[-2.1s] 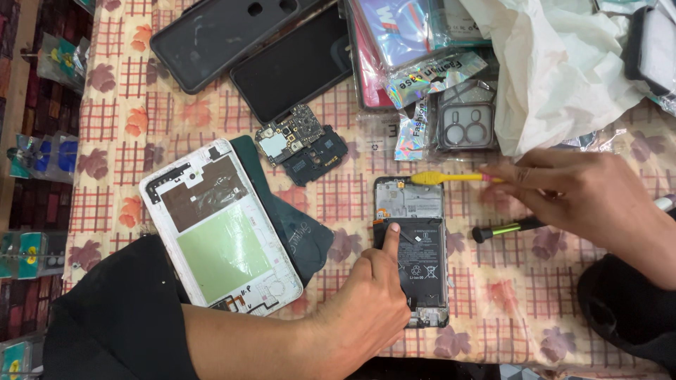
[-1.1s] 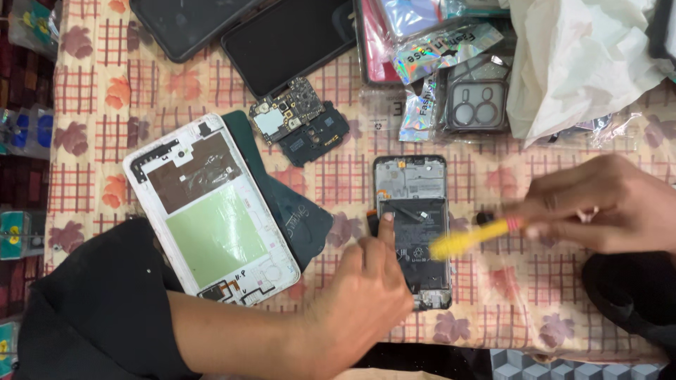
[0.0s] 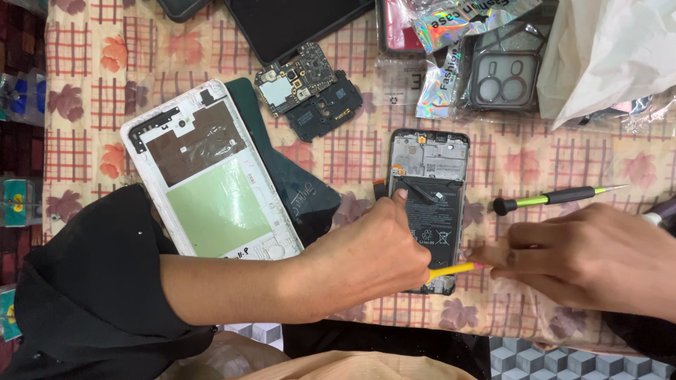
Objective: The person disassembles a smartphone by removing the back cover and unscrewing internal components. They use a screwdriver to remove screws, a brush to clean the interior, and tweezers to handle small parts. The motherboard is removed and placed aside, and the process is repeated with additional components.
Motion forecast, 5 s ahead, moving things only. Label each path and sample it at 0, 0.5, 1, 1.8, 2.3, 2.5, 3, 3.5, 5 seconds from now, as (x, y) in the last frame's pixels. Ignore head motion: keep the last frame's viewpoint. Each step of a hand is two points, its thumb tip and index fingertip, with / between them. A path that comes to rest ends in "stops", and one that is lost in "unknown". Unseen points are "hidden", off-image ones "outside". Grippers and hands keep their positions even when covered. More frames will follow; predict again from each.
pink and yellow toothbrush: (480, 266) (531, 250) (544, 262) (589, 146) (574, 145) stops
black and green screwdriver: (558, 196) (558, 196) (558, 196) (558, 196) (558, 196) (558, 196) (577, 179) (611, 181) (535, 207)
opened smartphone with exposed battery: (425, 212) (426, 201) (426, 191) (428, 208) (431, 222) stops
phone motherboard: (296, 78) (296, 78) (296, 78) (296, 78) (296, 78) (300, 72) (310, 57) (444, 158) (449, 161)
left hand: (368, 229)/(357, 225) (366, 250)/(355, 236) (381, 253)/(360, 242) (381, 276)/(365, 267) (401, 268)/(392, 245) (325, 107)/(307, 94) (272, 87)/(270, 84) (418, 186)/(423, 138) (431, 216)/(431, 203)
right hand: (505, 281)/(468, 257) (565, 262)/(533, 246) (565, 265)/(532, 259) (590, 157)/(573, 138) (563, 169)/(577, 134) (579, 181)/(581, 142) (569, 188)/(570, 166) (578, 176)/(601, 162) (511, 217)/(530, 219)

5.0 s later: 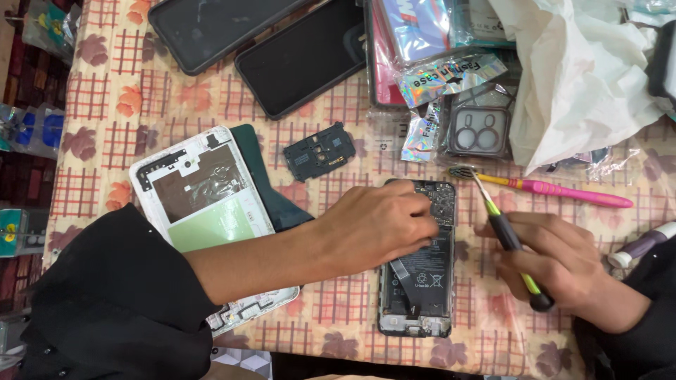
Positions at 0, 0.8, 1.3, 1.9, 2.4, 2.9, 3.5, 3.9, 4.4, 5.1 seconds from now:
black and green screwdriver: (510, 241) (504, 237) (511, 229) (508, 229) (502, 227) (502, 230) (489, 234) (490, 234) (490, 224) (487, 228)
left hand: (420, 250)/(419, 238) (408, 229)/(410, 224) (406, 226)/(399, 208) (397, 220)/(373, 204) (391, 220)/(375, 201) (383, 214)/(370, 202) (390, 218)/(379, 205) (392, 215)/(378, 206) (395, 214)/(373, 199) (391, 210)/(387, 175)
right hand: (493, 250)/(507, 251) (487, 253)/(500, 244) (494, 238)/(504, 234) (497, 237)/(499, 235) (495, 235)/(497, 234) (493, 237)/(496, 234) (480, 242)/(483, 239) (481, 243)/(485, 239) (482, 233)/(483, 229) (481, 243)/(480, 234)

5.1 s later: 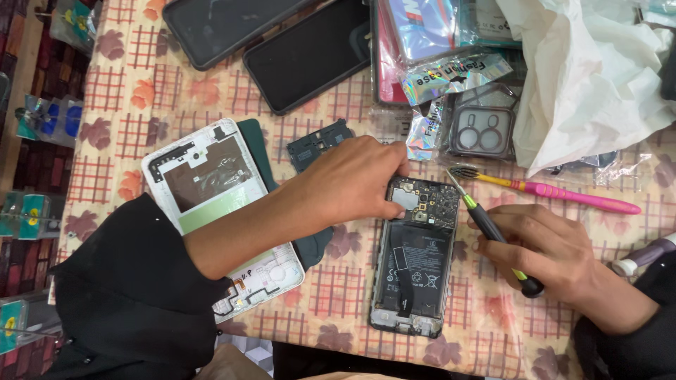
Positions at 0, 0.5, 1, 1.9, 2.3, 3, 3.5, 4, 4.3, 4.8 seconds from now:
black and green screwdriver: (492, 233) (500, 225) (499, 219) (441, 303) (478, 202) (482, 189) (485, 206) (483, 209) (482, 212) (549, 235)
opened smartphone with exposed battery: (414, 256) (415, 262) (408, 273) (408, 273) (414, 271) (406, 273) stops
phone motherboard: (424, 201) (414, 207) (414, 219) (414, 219) (414, 219) hidden hidden hidden hidden hidden
black plastic motherboard cover: (319, 145) (319, 145) (325, 146) (337, 148) (401, 174) (421, 207) (421, 210) (424, 214) stops
left hand: (395, 211)/(393, 175) (389, 223)/(382, 181) (391, 198)/(379, 170) (308, 166)/(316, 134) (364, 177)/(373, 167) (391, 202)/(415, 188) (390, 227)/(413, 187) (398, 241)/(413, 199) (390, 231)/(406, 205) (404, 227)/(412, 206)
right hand: (486, 248)/(484, 239) (493, 237)/(490, 232) (481, 236)/(491, 232) (469, 321)/(455, 316) (465, 243)/(477, 213) (465, 223)/(479, 198) (474, 238)/(484, 213) (475, 240)/(481, 218) (475, 239)/(482, 222) (527, 231)/(535, 230)

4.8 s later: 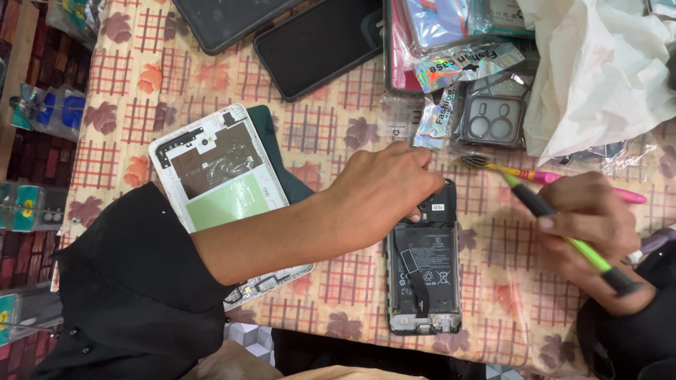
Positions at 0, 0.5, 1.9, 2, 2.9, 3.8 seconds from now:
black and green screwdriver: (556, 222) (526, 185) (477, 197) (473, 202) (482, 187) (490, 194)
left hand: (414, 213)/(423, 192) (411, 220)/(445, 183) (413, 217)/(444, 184) (414, 218)/(446, 186) (414, 218)/(441, 184) (417, 218)/(447, 185)
right hand: (534, 219)/(542, 217) (526, 189)/(612, 150) (458, 217)/(514, 188) (450, 230)/(506, 196) (458, 206)/(516, 170) (461, 214)/(556, 175)

